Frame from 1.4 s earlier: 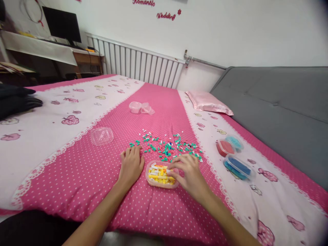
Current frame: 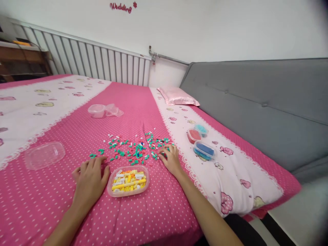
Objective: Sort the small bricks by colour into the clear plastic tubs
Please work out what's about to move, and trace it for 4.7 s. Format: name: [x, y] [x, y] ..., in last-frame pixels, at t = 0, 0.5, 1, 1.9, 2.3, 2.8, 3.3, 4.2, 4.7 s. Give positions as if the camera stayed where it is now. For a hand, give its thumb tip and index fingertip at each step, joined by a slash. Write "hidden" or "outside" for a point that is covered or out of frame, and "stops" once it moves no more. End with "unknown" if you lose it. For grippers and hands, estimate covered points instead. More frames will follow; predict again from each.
right hand: [159, 154]/[158, 153] [164, 152]/[161, 152] [164, 150]/[162, 148] [164, 152]/[160, 149] [165, 155]/[162, 154] [166, 152]/[164, 151] [134, 182]/[135, 185] [158, 158]/[156, 158] [148, 158]/[142, 158]

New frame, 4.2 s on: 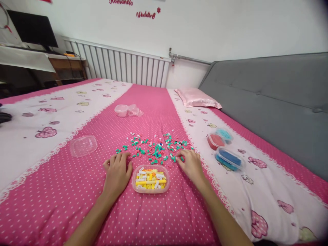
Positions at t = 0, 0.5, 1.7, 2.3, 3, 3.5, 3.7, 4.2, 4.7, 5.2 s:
small white brick: hidden hidden hidden hidden hidden hidden hidden [172, 156] [167, 161] [148, 176]
right hand: [177, 158]/[175, 158] [168, 157]/[162, 156] [160, 167]/[157, 170] [173, 157]/[171, 156] [174, 157]/[171, 157] [174, 156]/[172, 156] [175, 157]/[173, 158] [173, 158]/[170, 159] [169, 159]/[165, 160] [150, 177]/[146, 175]

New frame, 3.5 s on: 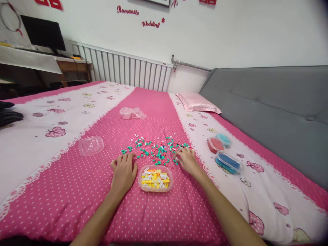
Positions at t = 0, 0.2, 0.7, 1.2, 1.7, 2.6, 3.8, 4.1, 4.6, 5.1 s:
small white brick: hidden hidden [175, 158] [170, 162] [154, 175] hidden hidden hidden hidden hidden
right hand: [177, 158]/[174, 157] [178, 159]/[175, 160] [175, 160]/[173, 160] [172, 160]/[168, 161] [155, 176]/[152, 174] [157, 175]/[157, 175] [197, 157]/[196, 155] [201, 148]/[199, 147] [173, 159]/[173, 161] [154, 174]/[149, 177]

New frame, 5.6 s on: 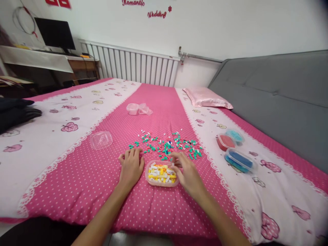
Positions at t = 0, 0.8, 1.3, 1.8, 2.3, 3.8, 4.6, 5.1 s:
left hand: [142, 157]/[143, 153] [141, 157]/[142, 153] [142, 155]/[142, 151] [142, 155]/[142, 150] [142, 156]/[142, 151] [142, 135]/[142, 136] [163, 157]/[168, 159] [165, 157]/[167, 159]
right hand: [174, 166]/[166, 156] [171, 168]/[164, 163] [202, 154]/[202, 148] [198, 149]/[195, 147] [199, 148]/[195, 146] [175, 132]/[172, 132] [170, 139]/[168, 140] [172, 139]/[168, 139]

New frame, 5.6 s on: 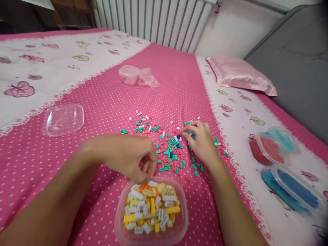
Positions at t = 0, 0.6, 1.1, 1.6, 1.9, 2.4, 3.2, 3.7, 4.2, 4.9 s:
small white brick: [179, 136] [177, 169] [165, 179] hidden hidden hidden hidden hidden hidden hidden
small white brick: hidden hidden [130, 121] [132, 121] [134, 115] [162, 179] hidden hidden hidden hidden
small white brick: hidden hidden hidden hidden hidden hidden hidden hidden [147, 118] [157, 138]
left hand: [142, 177]/[147, 184] [133, 118]/[134, 118] [127, 114]/[129, 114] [130, 121]/[131, 122] [133, 118]/[130, 118] [167, 180]/[164, 183] [145, 116]/[146, 119] [143, 119]/[144, 122] [146, 117]/[147, 116] [154, 140]/[159, 139]
right hand: [183, 132]/[179, 133] [175, 164]/[177, 166] [169, 178]/[165, 179] [198, 131]/[197, 132] [198, 132]/[196, 132] [195, 133]/[193, 132] [179, 138]/[177, 136] [181, 136]/[175, 137] [183, 132]/[178, 131] [176, 130]/[174, 130]

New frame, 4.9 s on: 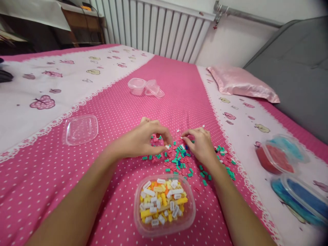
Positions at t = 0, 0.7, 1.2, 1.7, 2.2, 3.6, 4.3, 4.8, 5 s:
small white brick: [168, 147] [172, 149] [169, 149] [167, 143] [165, 141] [185, 143] [186, 145] [207, 140] [208, 137]
left hand: [166, 148]/[170, 148] [169, 149]/[169, 151] [172, 152]/[171, 150] [162, 141]/[162, 140] [160, 139]/[162, 139] [182, 144]/[184, 144] [185, 146]/[184, 148] [152, 133]/[154, 134] [156, 134]/[158, 132]
right hand: [183, 138]/[181, 138] [179, 151]/[182, 149] [174, 151]/[179, 150] [218, 137]/[214, 136] [213, 140]/[211, 140] [189, 143]/[187, 144] [190, 144]/[197, 142] [212, 142]/[210, 139] [212, 137]/[202, 133]

